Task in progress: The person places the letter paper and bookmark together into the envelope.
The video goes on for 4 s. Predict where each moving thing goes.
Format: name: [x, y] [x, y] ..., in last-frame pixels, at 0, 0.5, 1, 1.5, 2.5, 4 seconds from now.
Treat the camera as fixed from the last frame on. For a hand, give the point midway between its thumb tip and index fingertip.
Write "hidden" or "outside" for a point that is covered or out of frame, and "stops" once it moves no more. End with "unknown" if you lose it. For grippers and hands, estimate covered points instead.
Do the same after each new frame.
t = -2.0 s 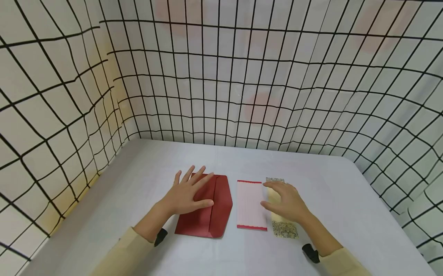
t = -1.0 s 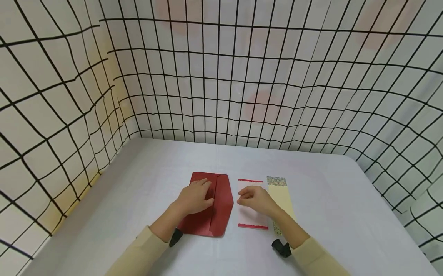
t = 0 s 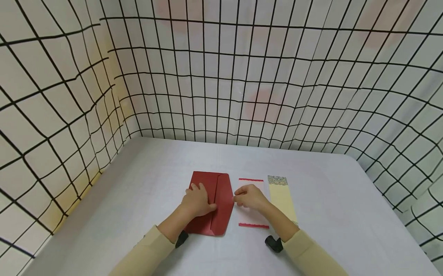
right hand: [236, 196] [234, 195] [233, 191] [233, 191] [234, 194] [238, 185]

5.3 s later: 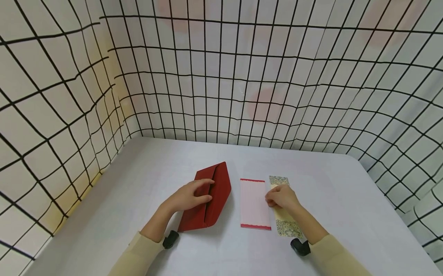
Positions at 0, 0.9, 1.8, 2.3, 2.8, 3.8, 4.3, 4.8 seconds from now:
pink letter paper with red edges: [255, 204] [254, 204] [254, 203] [254, 193] [253, 186] [232, 191] [229, 193] [223, 195]
right hand: [270, 195] [268, 201] [267, 196] [268, 188] [268, 181] [248, 182] [244, 185] [238, 187]

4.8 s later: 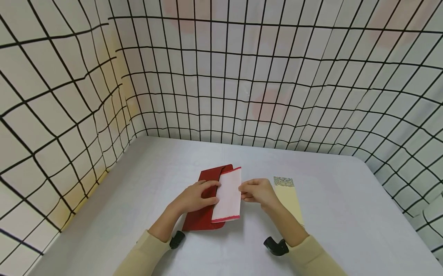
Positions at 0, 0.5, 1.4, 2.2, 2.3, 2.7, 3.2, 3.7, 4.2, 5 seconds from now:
pink letter paper with red edges: [228, 195] [225, 196] [223, 198] [221, 198] [220, 198] stops
right hand: [242, 187] [238, 188] [232, 193] [227, 194] [226, 194] [225, 195] [223, 193] [224, 193] [230, 189] [258, 189]

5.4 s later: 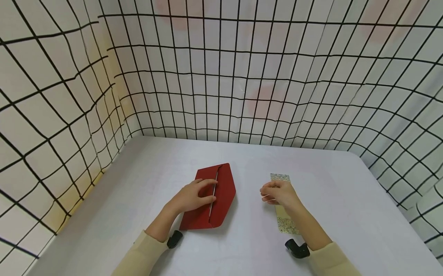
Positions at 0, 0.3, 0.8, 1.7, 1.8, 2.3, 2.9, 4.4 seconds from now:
right hand: [265, 188] [275, 189] [287, 191] [297, 196] [296, 197] [294, 200] [295, 201] [292, 192]

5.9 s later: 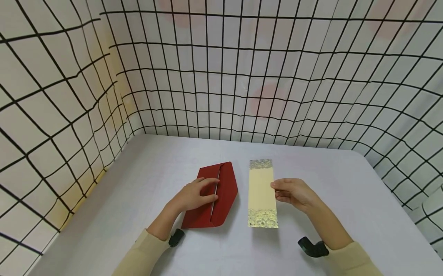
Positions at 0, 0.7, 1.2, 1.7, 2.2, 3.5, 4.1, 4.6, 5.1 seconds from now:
cream bookmark with patterned ends: [262, 192] [245, 192] [236, 191] [232, 193] [231, 193] [224, 195] [222, 196] stops
right hand: [273, 186] [255, 183] [248, 184] [244, 185] [243, 186] [233, 188] [230, 190] [227, 189] [224, 190]

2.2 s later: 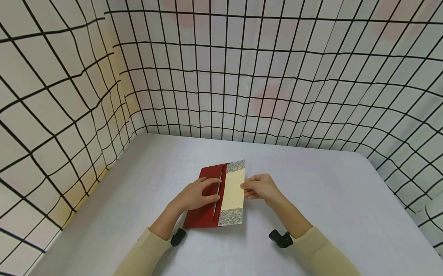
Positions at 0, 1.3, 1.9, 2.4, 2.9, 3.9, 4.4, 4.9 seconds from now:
cream bookmark with patterned ends: [233, 193] [226, 195] [224, 196] [222, 196] [220, 196] [218, 196] hidden hidden
right hand: [245, 186] [235, 188] [232, 190] [229, 190] [226, 190] [222, 190] [225, 189] [236, 186]

